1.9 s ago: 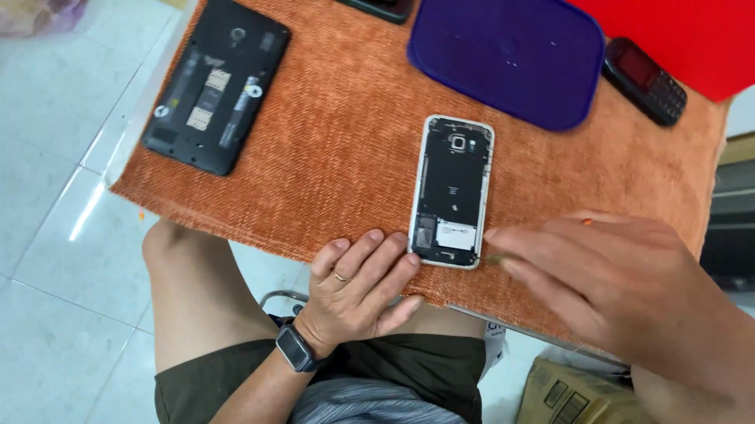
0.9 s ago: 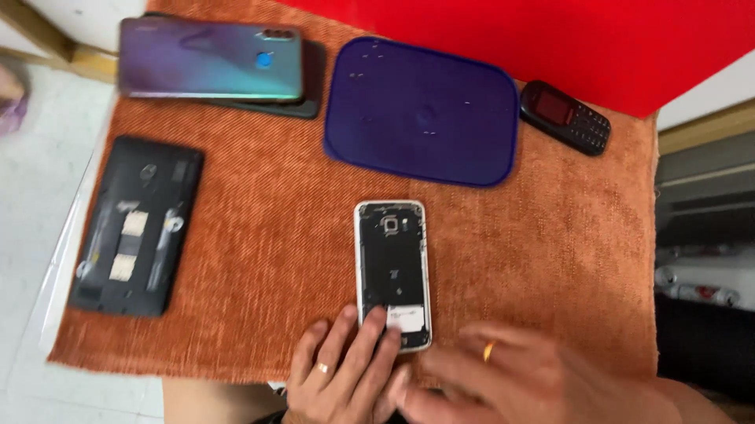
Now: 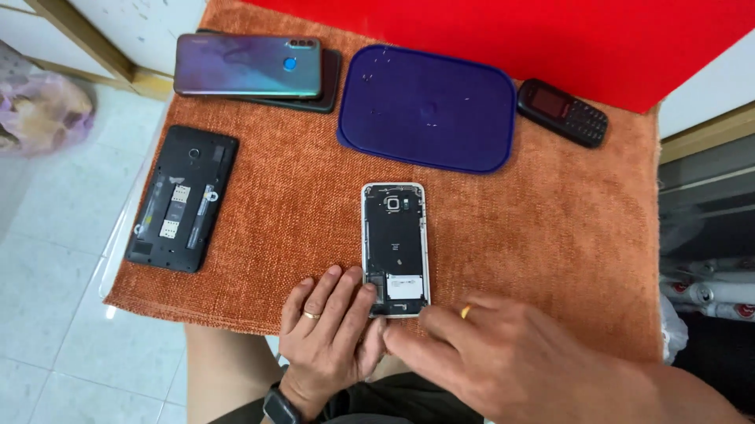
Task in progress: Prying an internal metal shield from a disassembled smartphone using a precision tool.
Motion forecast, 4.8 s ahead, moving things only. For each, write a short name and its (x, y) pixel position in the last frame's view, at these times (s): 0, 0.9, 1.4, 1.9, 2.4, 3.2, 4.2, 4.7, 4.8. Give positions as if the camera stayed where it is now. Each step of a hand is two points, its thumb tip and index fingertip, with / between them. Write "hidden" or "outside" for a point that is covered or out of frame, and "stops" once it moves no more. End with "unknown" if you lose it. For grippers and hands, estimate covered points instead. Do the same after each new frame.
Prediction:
left hand: (382, 324)/(372, 286) (393, 342)/(374, 299) (393, 339)/(373, 299) (392, 338)/(374, 297) (390, 344)/(372, 299) (391, 338)/(374, 300) stops
right hand: (416, 362)/(394, 331) (432, 327)/(406, 309) (429, 319)/(443, 317) (438, 328)/(398, 310) (432, 315)/(404, 301) (432, 314)/(401, 300) (421, 317)/(403, 303) (424, 305)/(407, 294) (421, 322)/(399, 308)

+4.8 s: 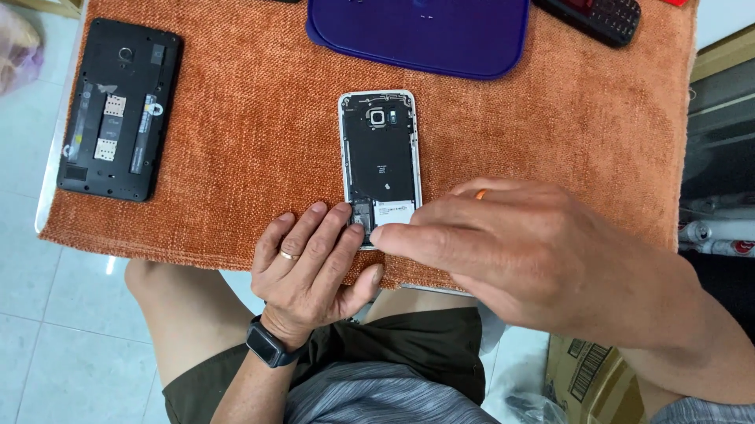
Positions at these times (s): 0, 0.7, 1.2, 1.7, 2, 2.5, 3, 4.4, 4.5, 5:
left hand: (380, 267)/(360, 226) (391, 282)/(358, 225) (387, 274)/(354, 222) (390, 272)/(362, 223) (403, 280)/(365, 226) (391, 268)/(364, 226) (385, 273)/(359, 227) (380, 265)/(359, 229) stops
right hand: (414, 245)/(387, 227) (431, 245)/(394, 200) (440, 227)/(399, 202) (430, 241)/(404, 232) (440, 240)/(410, 215) (443, 238)/(405, 200) (437, 240)/(401, 224) (425, 233)/(405, 215) (433, 236)/(402, 225) (428, 250)/(396, 242)

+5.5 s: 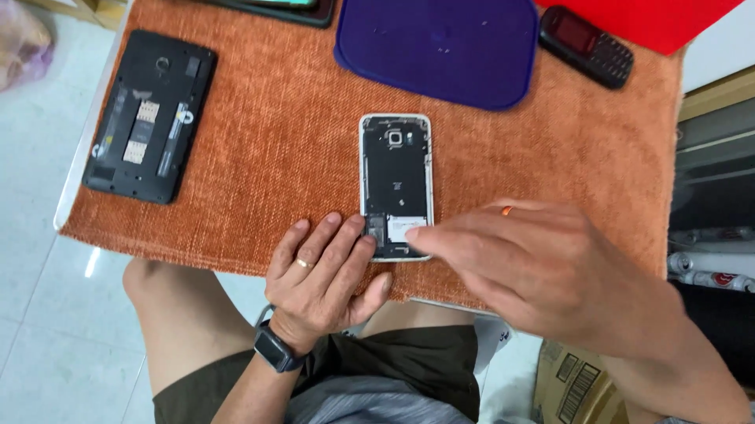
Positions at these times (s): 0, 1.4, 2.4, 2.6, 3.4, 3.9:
right hand: (448, 254)/(417, 237) (441, 242)/(416, 226) (438, 262)/(407, 256) (444, 256)/(416, 236) (437, 273)/(408, 254) (437, 252)/(412, 243)

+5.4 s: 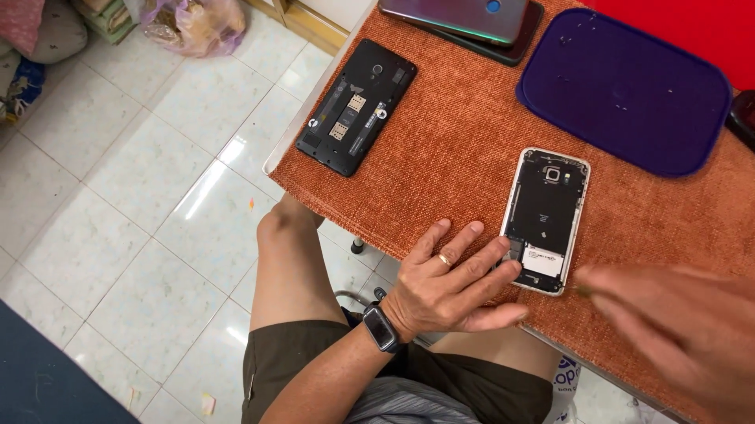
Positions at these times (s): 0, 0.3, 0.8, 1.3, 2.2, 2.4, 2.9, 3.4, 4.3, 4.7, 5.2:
small brass precision tool: (584, 290) (584, 293) (586, 292) (583, 291) (592, 289) (595, 288) hidden hidden (617, 292) hidden hidden
left hand: (531, 312)/(514, 266) (524, 304)/(512, 266) (530, 306)/(511, 265) (520, 299)/(509, 265) stops
right hand: (598, 306)/(578, 271) (603, 309)/(579, 272) (608, 311)/(581, 274) (603, 309)/(579, 269) (600, 310)/(567, 284) (602, 291)/(586, 274) (603, 298)/(580, 282) (596, 281)/(596, 264) (614, 299)/(614, 238) (611, 308)/(577, 276) (596, 294)/(579, 267)

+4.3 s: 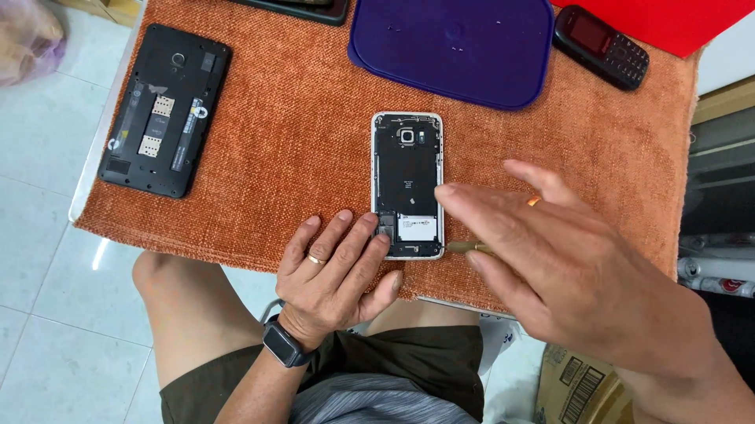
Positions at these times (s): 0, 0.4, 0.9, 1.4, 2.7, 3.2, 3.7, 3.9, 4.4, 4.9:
right hand: (469, 252)/(446, 195) (465, 264)/(424, 244) (451, 254)/(429, 231) (451, 250)/(430, 238) (452, 262)/(429, 246) (452, 263)/(426, 256) (448, 251)/(428, 238) (454, 258)/(421, 244) (447, 257)/(418, 246) (449, 252)/(421, 237)

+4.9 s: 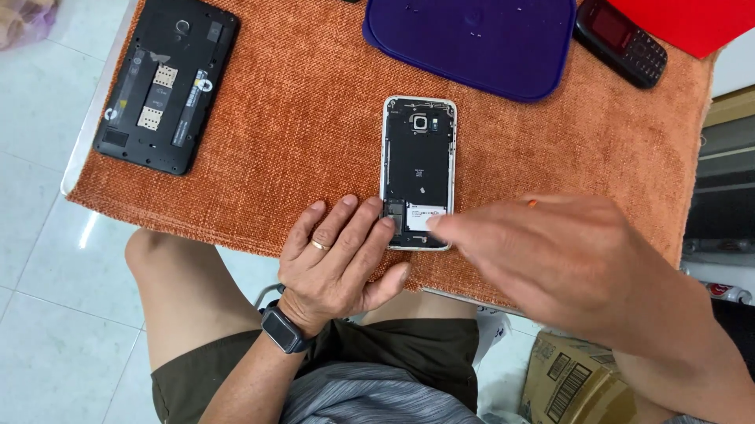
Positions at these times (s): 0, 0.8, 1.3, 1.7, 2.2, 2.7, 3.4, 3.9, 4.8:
white-framed smartphone with back removed: (419, 173) (419, 173) (418, 173) (418, 173) (416, 174) (414, 174) (408, 175) (425, 171) (367, 135)
left hand: (407, 267)/(391, 223) (430, 277)/(397, 228) (407, 272)/(398, 228) (420, 277)/(395, 228) (392, 251)/(395, 228) (400, 247)/(392, 233) (395, 249)/(388, 231) (440, 173)/(408, 157) (364, 117)/(332, 65)
right hand: (464, 242)/(436, 226) (474, 256)/(437, 237) (469, 245)/(444, 227) (466, 247)/(448, 218) (476, 259)/(441, 243) (472, 243)/(451, 217) (480, 247)/(478, 235) (487, 254)/(459, 229) (396, 184)/(413, 191)

